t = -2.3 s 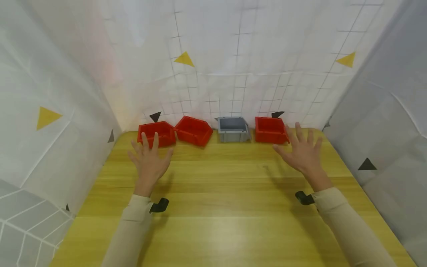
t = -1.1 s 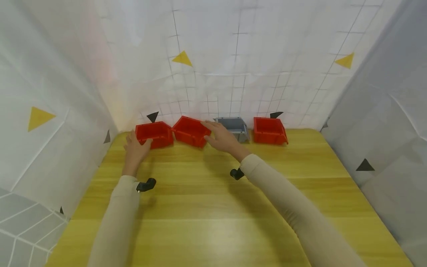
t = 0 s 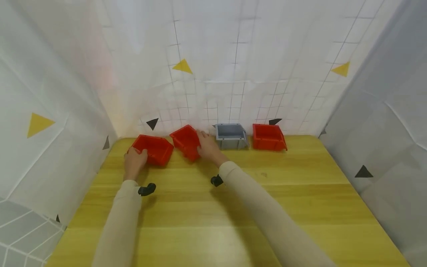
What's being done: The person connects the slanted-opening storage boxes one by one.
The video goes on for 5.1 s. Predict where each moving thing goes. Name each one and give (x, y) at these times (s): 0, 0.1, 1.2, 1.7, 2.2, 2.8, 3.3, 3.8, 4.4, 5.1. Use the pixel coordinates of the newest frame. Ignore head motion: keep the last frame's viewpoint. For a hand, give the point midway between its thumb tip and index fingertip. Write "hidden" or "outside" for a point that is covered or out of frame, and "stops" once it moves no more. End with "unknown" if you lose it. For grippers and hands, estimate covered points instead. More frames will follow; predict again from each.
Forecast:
red plastic storage bin: (153, 150) (154, 150) (158, 164) (176, 176) (189, 189) (201, 197) stops
red plastic storage bin: (187, 142) (188, 145) (198, 154) (213, 160) (229, 173) (239, 190) (238, 189) (240, 185) (236, 186) (236, 187)
left hand: (146, 152) (145, 153) (147, 162) (166, 170) (181, 179) (195, 185) (198, 183) stops
right hand: (201, 137) (202, 138) (212, 149) (228, 156) (244, 169) (255, 186) (254, 176) (257, 172) (252, 170) (251, 171)

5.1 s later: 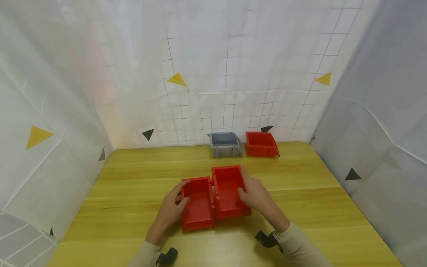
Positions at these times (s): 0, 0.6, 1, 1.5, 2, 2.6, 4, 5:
right hand: (244, 176) (231, 173) (213, 179) (214, 177) (214, 178) (214, 179) (201, 177) (201, 178)

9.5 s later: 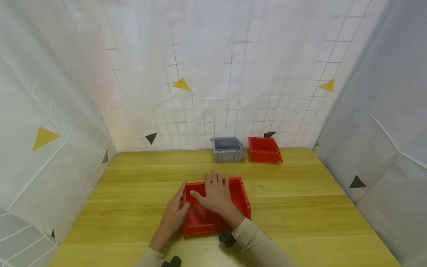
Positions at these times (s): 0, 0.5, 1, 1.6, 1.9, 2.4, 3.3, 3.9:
red plastic storage bin: (199, 210) (199, 210) (198, 210) (195, 209) (191, 209) stops
red plastic storage bin: (234, 203) (233, 205) (233, 205) (228, 205) (222, 208) stops
gray plastic storage bin: (228, 149) (228, 149) (228, 149) (228, 149) (228, 149) (226, 149) (229, 162) (234, 154)
left hand: (192, 191) (192, 191) (191, 192) (187, 191) (184, 192) stops
right hand: (203, 183) (203, 181) (203, 182) (203, 178) (216, 161) (233, 154) (240, 155) (247, 149)

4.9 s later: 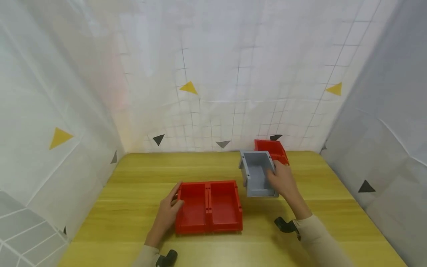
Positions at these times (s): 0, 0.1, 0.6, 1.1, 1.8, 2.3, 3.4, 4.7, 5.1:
gray plastic storage bin: (258, 174) (260, 177) (259, 190) (258, 195) stops
right hand: (274, 169) (275, 173) (274, 182) (274, 188) (273, 189) (270, 183) (234, 175) (246, 176) (245, 176)

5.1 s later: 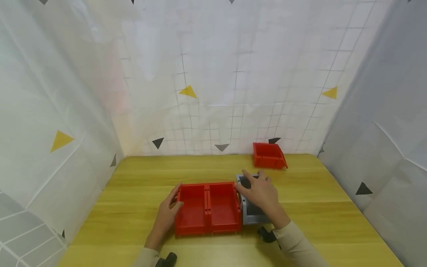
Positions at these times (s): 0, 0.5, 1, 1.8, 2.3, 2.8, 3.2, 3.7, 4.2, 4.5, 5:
red plastic storage bin: (191, 210) (191, 210) (192, 209) (192, 209) (192, 209) (191, 209) (191, 209) (191, 209) (191, 209) (188, 209) (181, 208)
red plastic storage bin: (224, 208) (224, 208) (224, 208) (224, 208) (224, 208) (224, 208) (224, 208) (224, 208) (223, 207) (221, 207) (213, 205)
gray plastic storage bin: (256, 200) (256, 199) (256, 198) (256, 199) (256, 200) (256, 200) (255, 200) (254, 204) (254, 205) (251, 205) (243, 204)

